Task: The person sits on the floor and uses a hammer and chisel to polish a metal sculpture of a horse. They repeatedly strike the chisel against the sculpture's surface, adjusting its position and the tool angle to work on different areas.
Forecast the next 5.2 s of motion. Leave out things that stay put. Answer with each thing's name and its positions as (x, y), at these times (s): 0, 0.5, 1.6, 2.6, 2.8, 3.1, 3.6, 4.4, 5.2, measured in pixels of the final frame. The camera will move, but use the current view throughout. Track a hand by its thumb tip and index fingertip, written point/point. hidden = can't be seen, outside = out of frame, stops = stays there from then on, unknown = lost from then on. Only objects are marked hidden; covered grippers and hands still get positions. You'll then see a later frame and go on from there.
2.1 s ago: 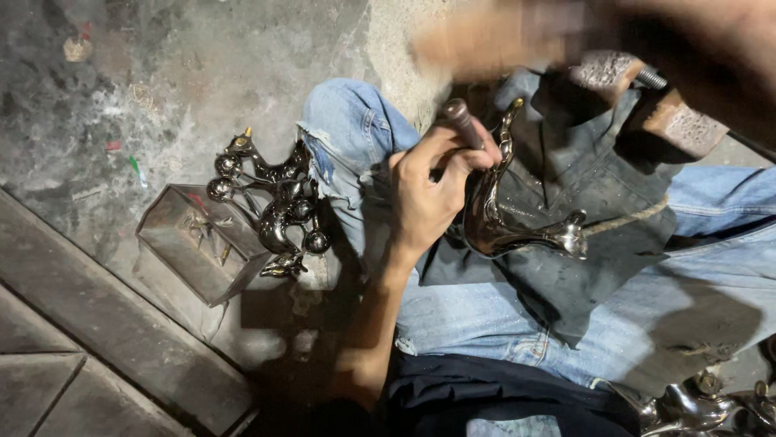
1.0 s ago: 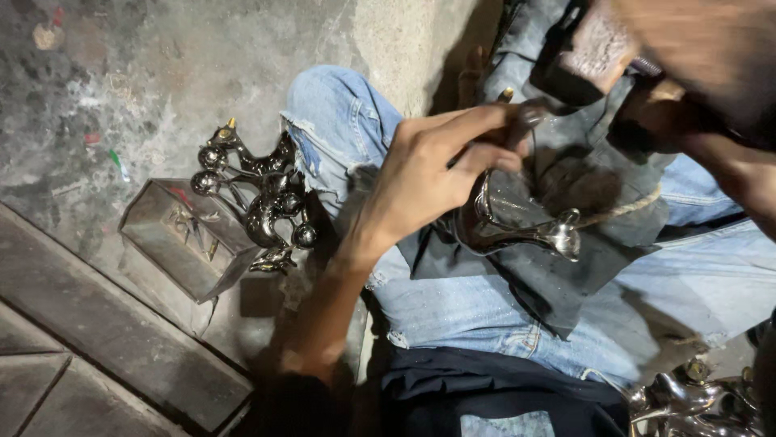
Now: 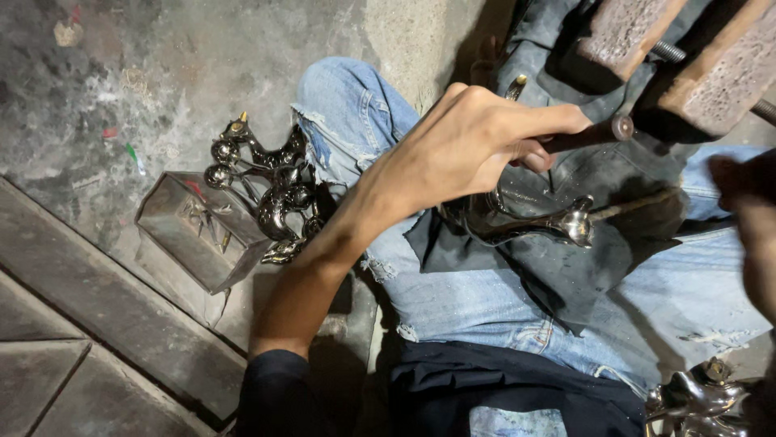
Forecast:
metal chisel with red band: (582, 137) (524, 147) (489, 122) (447, 106) (438, 109) (432, 113) (506, 118) (539, 113) (532, 155)
wooden mallet stick: (746, 180) (667, 125) (569, 73) outside (452, 3) outside (668, 37) (740, 89) (680, 164)
left hand: (518, 139)/(585, 118) (499, 150)/(537, 133) (481, 131)/(495, 122) (464, 120)/(458, 115) (460, 121)/(452, 118) (456, 128)/(446, 129) (509, 148)/(527, 102) (505, 134)/(537, 93) (499, 159)/(543, 150)
right hand: (749, 182)/(737, 176) (656, 122)/(668, 91) (550, 77)/outside (548, 2)/outside (519, 1)/outside (507, 19)/outside (652, 107)/(693, 5) (672, 136)/(691, 106) (656, 193)/(700, 116)

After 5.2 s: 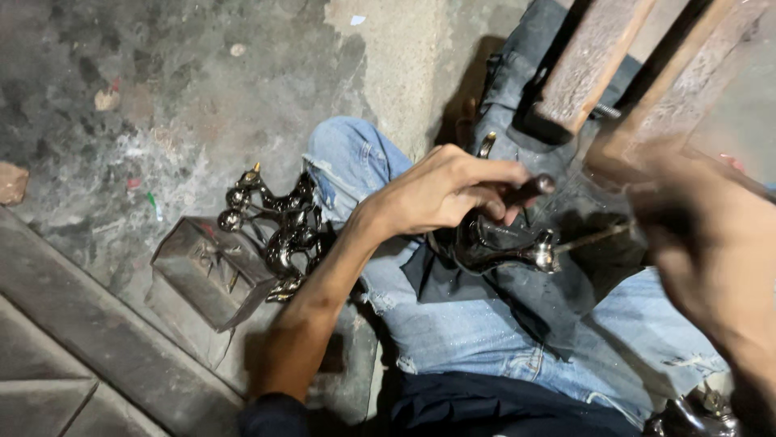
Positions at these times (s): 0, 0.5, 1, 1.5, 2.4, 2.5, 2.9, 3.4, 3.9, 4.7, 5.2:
metal chisel with red band: (524, 194) (507, 164) (470, 154) (448, 157) (519, 159) (520, 157) (520, 158) (408, 147) (385, 182) (392, 187) (391, 186)
wooden mallet stick: (664, 200) (603, 148) (547, 104) (514, 100) (616, 143) (728, 111) (640, 138) (758, 223) (649, 209) stops
left hand: (493, 198)/(533, 190) (489, 181)/(513, 160) (479, 173)/(474, 153) (468, 175)/(460, 149) (500, 179)/(518, 145) (500, 179)/(519, 147) (499, 179)/(514, 146) (431, 164)/(424, 145) (403, 187)/(392, 175) (412, 195)/(398, 180) (411, 195)/(398, 181)
right hand: (645, 228)/(674, 157) (635, 179)/(649, 119) (615, 130)/(572, 41) (582, 116)/(530, 46) (661, 164)/(662, 130) (651, 179)/(646, 126) (674, 151)/(698, 105) (730, 223)/(735, 204) (601, 276)/(603, 241) (535, 271)/(516, 254) (531, 275)/(512, 258)

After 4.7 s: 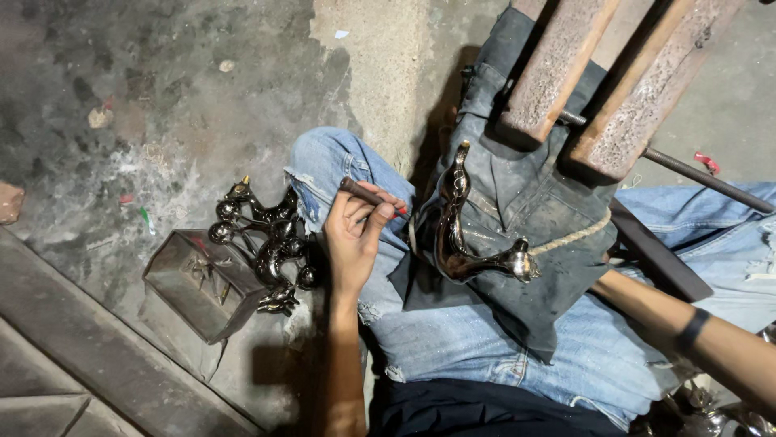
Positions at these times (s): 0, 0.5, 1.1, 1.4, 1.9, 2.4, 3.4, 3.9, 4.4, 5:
metal chisel with red band: (371, 197) (371, 196) (371, 197) (370, 199) (370, 199) (371, 199) (371, 199) (403, 172) (402, 131) (445, 205)
dark shiny metal horse sculpture: (458, 255) (458, 255) (458, 255) (458, 255) (458, 255) (458, 255) (458, 255) (458, 255) (432, 247) (576, 146)
left hand: (390, 204)/(377, 190) (390, 204)/(377, 190) (391, 204)/(378, 191) (390, 206)/(377, 193) (389, 205)/(378, 194) (389, 205)/(378, 193) (391, 202)/(382, 192) (424, 185)/(422, 171) (415, 159)/(415, 129) (473, 191)/(476, 162)
right hand: (519, 275)/(501, 258) (515, 278)/(498, 262) (515, 288)/(497, 271) (508, 295)/(491, 280) (502, 294)/(484, 278) (551, 308)/(532, 291) (616, 303)/(596, 281) (618, 297)/(650, 236) (474, 305)/(461, 272) (659, 278)/(600, 231)

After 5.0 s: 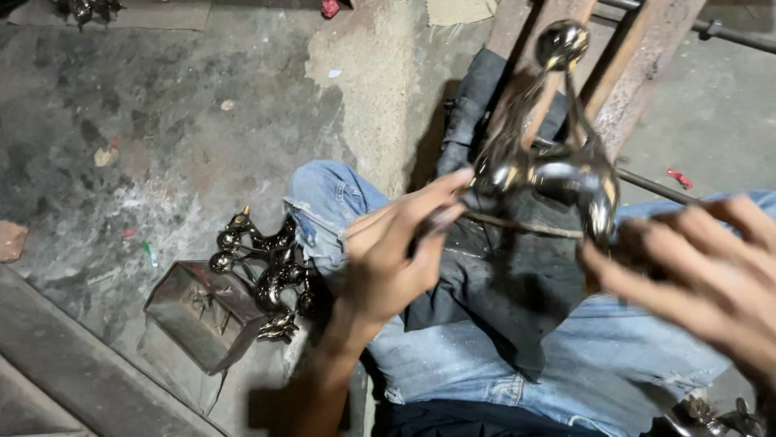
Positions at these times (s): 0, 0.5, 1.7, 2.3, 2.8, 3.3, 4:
metal chisel with red band: (430, 225) (455, 190) (519, 221) (440, 171) (465, 197) (471, 197) (459, 139)
dark shiny metal horse sculpture: (552, 168) (590, 145) stops
twisted rope loop: (527, 227) (548, 226) (585, 223) (531, 206) (547, 206) (684, 228) (680, 144)
left hand: (456, 211)/(455, 185) (469, 187)/(479, 165) (517, 232)/(513, 219) (442, 182)/(437, 170) (470, 205)/(466, 194) (493, 209)/(499, 199) (509, 147)/(484, 151)
right hand: (638, 287)/(580, 245) (679, 212)/(703, 193) (699, 231)/(748, 216) (578, 210)/(568, 199) (662, 120)/(659, 103) outside (752, 180)/(756, 170)

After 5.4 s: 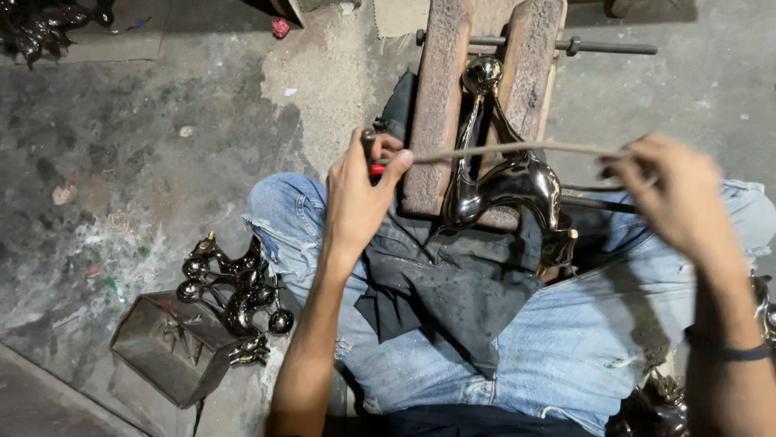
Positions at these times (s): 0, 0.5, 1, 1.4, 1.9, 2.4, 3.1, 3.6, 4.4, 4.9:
metal chisel with red band: (371, 152) (385, 238) (380, 266) (384, 271) (391, 269) (404, 249) (402, 228) (424, 213) (434, 160) (507, 189)
wooden mallet stick: hidden hidden hidden hidden hidden (659, 183) (638, 175) (654, 142) (704, 294) (665, 299)
dark shiny metal horse sculpture: (509, 182) (509, 182) (509, 182) (509, 182) (509, 182) (509, 182) (510, 171) (516, 153) (504, 161) (504, 161)
twisted rope loop: (515, 147) (475, 134) (471, 132) (471, 126) (481, 124) (466, 122) stops
left hand: (413, 152)/(389, 138) (426, 233)/(415, 212) (403, 250)/(391, 268) (408, 255)/(396, 274) (414, 257)/(408, 261) (441, 236)/(427, 227) (439, 215)/(417, 226) (449, 205)/(426, 210) (442, 179)/(448, 151) (479, 193)/(512, 176)
right hand: (614, 165)/(613, 162) (515, 109)/(504, 98) (476, 133)/(472, 116) (470, 146)/(467, 131) (530, 175)/(531, 160) (712, 201)/(715, 194) (557, 241)/(603, 207) (568, 216)/(617, 183) (681, 280)/(710, 265) (632, 289)/(661, 271)

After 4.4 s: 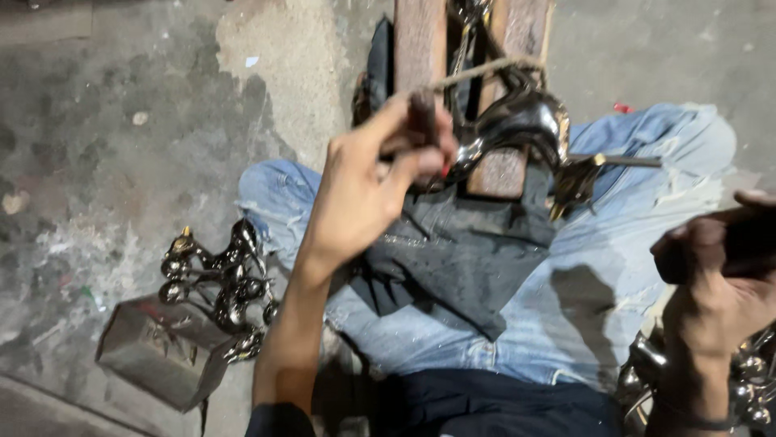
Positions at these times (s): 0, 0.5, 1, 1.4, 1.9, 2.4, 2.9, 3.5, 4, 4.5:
metal chisel with red band: (428, 127) (510, 152) (531, 178) (529, 184) (506, 188) (480, 187) (414, 160) (417, 197) (454, 177) (488, 184)
wooden mallet stick: (721, 245) (684, 256) (691, 250) (623, 196) (682, 257) (713, 233) (696, 159) (535, 148) (637, 97) (625, 188)
left hand: (439, 149)/(442, 115) (477, 159)/(515, 137) (465, 165)/(535, 159) (460, 164)/(530, 164) (445, 162)/(497, 171) (438, 182)/(474, 166) (446, 169)/(440, 156) (439, 171)/(431, 160) (454, 167)/(462, 159) (442, 185)/(480, 160)
right hand: (697, 233)/(726, 214) (649, 248)/(677, 226) (645, 246)/(667, 233) (659, 255)/(668, 231) (666, 247)/(678, 208) (652, 230)/(623, 170) (664, 235)/(718, 164) (645, 127)/(566, 87) (660, 140)/(607, 99) (668, 206)/(676, 179)

